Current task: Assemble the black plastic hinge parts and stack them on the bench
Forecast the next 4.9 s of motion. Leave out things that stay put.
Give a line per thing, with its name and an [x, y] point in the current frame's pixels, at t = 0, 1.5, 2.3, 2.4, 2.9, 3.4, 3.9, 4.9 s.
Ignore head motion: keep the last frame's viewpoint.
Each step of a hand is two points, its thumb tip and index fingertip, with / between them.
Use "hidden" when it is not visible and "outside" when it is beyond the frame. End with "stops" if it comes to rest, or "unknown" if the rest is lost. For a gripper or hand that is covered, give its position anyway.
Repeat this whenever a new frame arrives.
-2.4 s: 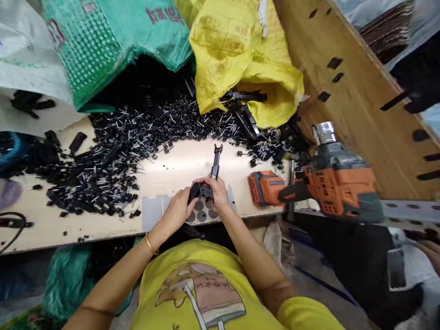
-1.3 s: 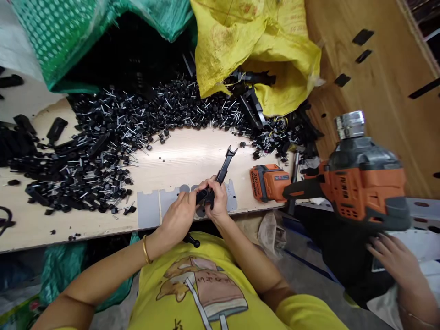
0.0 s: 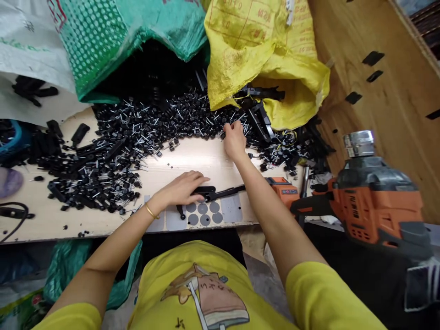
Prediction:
black folding hinge assembly: [206, 192] [198, 192] [200, 191] [201, 191] [203, 188] [197, 187] [194, 186] [207, 183]
metal pin with black cap: hidden [172, 188] [174, 189] [176, 188] [180, 185] hidden hidden hidden
left hand: [200, 194]/[208, 181] [174, 191]/[177, 185] [172, 191]/[176, 186] [172, 191]/[177, 188] [182, 191]/[183, 181] [187, 202]/[175, 180] [187, 202]/[176, 180] [200, 216]/[201, 177]
right hand: [228, 133]/[223, 132] [222, 189]/[218, 188] [215, 199]/[213, 186] [218, 200]/[217, 185] [218, 199]/[217, 186] [207, 201]/[203, 183] [194, 191]/[178, 182] [216, 189]/[213, 175]

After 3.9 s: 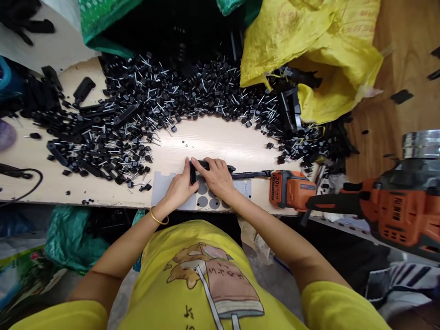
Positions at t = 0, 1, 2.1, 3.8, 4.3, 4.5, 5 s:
black folding hinge assembly: [207, 167] [220, 165] [211, 168] [218, 164] [201, 129] [206, 130] [215, 130]
black plastic channel bar: hidden hidden hidden hidden hidden [194, 62] [225, 155]
left hand: [197, 183]/[187, 158] [209, 197]/[217, 158] [205, 176]/[213, 156] [233, 177]/[224, 148] [230, 146]/[235, 127] [213, 166]/[214, 143] [200, 167]/[196, 146]
right hand: [206, 172]/[191, 161] [228, 173]/[228, 158] [214, 179]/[215, 162] [223, 160]/[222, 148] [183, 79]/[189, 62] [200, 77]/[203, 61] [237, 167]/[237, 154]

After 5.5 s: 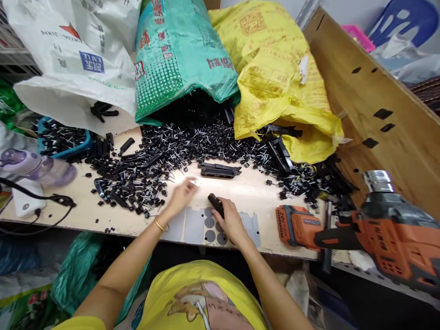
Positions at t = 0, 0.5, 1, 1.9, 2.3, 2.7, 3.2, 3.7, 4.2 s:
black plastic channel bar: [217, 205] [232, 203] [222, 203] [224, 207] [224, 208] [223, 206] [214, 205] [208, 201] [205, 199]
short black ball-tipped arm: hidden [183, 189] [210, 203] [216, 204] [216, 203] [214, 201] [204, 211] [192, 223] [199, 227]
long black forked arm: [275, 156] [275, 156] [275, 156] [275, 156] [275, 156] [275, 156] [280, 149] [251, 201] [246, 185]
left hand: [197, 185]/[195, 181] [180, 185]/[185, 189] [212, 205]/[213, 196] [217, 203]/[217, 195] [215, 200]/[217, 192] [216, 200]/[220, 194] [201, 200]/[203, 188] [205, 203]/[204, 201] [204, 204]/[205, 196]
right hand: [216, 209]/[216, 199] [229, 206]/[229, 196] [225, 210]/[224, 193] [225, 214]/[221, 193] [225, 215]/[220, 193] [223, 213]/[221, 192] [280, 160]/[281, 155] [270, 200]/[275, 200] [253, 174]/[259, 185]

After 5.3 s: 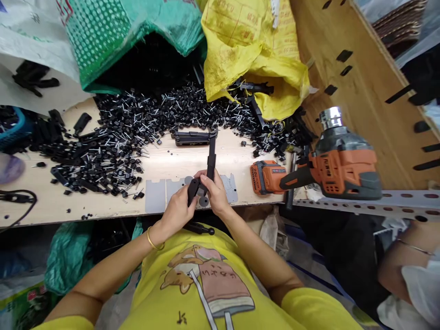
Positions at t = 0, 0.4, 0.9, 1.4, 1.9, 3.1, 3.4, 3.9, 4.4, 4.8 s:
black plastic channel bar: [192, 191] [195, 194] [205, 206] [203, 199] [197, 177] [199, 174] [202, 176] [203, 173] [193, 168] [193, 168]
short black ball-tipped arm: [199, 228] [193, 234] [204, 245] [199, 237] [177, 199] [179, 194] [182, 195] [180, 191] [179, 183] [179, 183]
long black forked arm: [212, 159] [214, 165] [223, 173] [222, 168] [221, 174] [228, 172] [233, 177] [228, 171] [221, 166] [221, 166]
metal pin with black cap: hidden hidden hidden hidden hidden hidden hidden hidden [228, 127] [215, 162]
left hand: [196, 197]/[197, 189] [199, 201]/[201, 195] [203, 214]/[204, 202] [200, 208]/[203, 196] [191, 179]/[198, 171] [195, 175]/[200, 170] [194, 176]/[202, 171] [198, 176]/[204, 170] [158, 149]/[160, 140] [163, 145]/[164, 144]
right hand: [202, 176]/[200, 176] [206, 180]/[205, 182] [207, 179]/[214, 194] [210, 173]/[214, 187] [217, 179]/[219, 188] [203, 182]/[207, 169] [204, 181]/[210, 170] [205, 184]/[208, 171] [227, 127]/[227, 126] [218, 159]/[220, 159]

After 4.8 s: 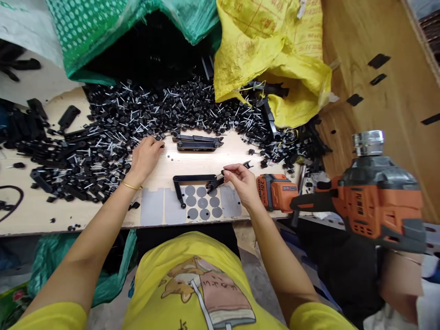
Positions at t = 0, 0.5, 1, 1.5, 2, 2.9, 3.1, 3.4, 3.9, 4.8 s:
black plastic channel bar: [195, 178] [194, 180] [194, 181] [193, 180] [196, 183] [195, 179] [195, 180] [192, 177] [184, 182] [200, 202]
short black ball-tipped arm: [179, 193] [175, 195] [176, 196] [174, 194] [179, 200] [180, 199] [180, 199] [177, 196] [173, 192] [163, 189]
long black forked arm: [227, 177] [230, 179] [232, 180] [231, 187] [236, 192] [237, 189] [236, 190] [232, 185] [228, 192] hidden
metal pin with black cap: [221, 174] [213, 179] hidden hidden hidden hidden hidden hidden hidden hidden
left hand: [163, 149]/[163, 147] [174, 177]/[171, 173] [176, 182]/[175, 180] [178, 182]/[174, 179] [177, 185]/[176, 184] [181, 184]/[175, 158] [180, 183]/[170, 156] [183, 182]/[161, 152] [176, 201]/[169, 178] [189, 205]/[206, 185]
right hand: [225, 172]/[226, 171] [210, 182]/[211, 182] [212, 186]/[209, 177] [209, 194]/[208, 179] [209, 192]/[212, 177] [210, 191]/[211, 174] [208, 191]/[210, 175] [211, 189]/[211, 173] [186, 187]/[171, 178] [212, 209]/[216, 202]

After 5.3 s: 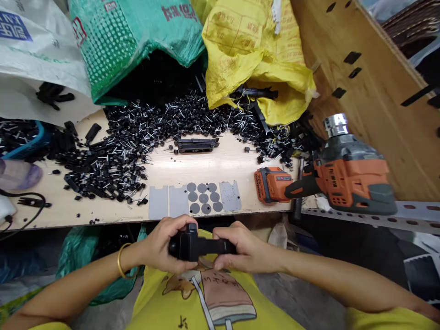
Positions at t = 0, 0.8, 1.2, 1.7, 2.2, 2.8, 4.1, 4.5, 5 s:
black plastic channel bar: [201, 245] [203, 218] [192, 163] [199, 156] [198, 151] [199, 151] [192, 152] stops
black plastic channel bar: hidden hidden hidden [196, 78] [200, 68] [212, 181] [212, 183] [213, 181] [214, 178]
left hand: [193, 264]/[195, 239] [210, 233]/[206, 197] [207, 170]/[212, 156] [212, 155]/[201, 137] [209, 152]/[202, 134] [191, 141]/[191, 123] [108, 146]/[99, 140] [108, 153]/[102, 145] [106, 133]/[103, 134]
right hand: [208, 273]/[220, 259] [212, 193]/[189, 190] [238, 156]/[239, 152] [211, 123]/[209, 119] [205, 91]/[200, 84] [219, 190]/[221, 178] [213, 177]/[221, 166] [212, 180]/[220, 162] [212, 179]/[223, 163]

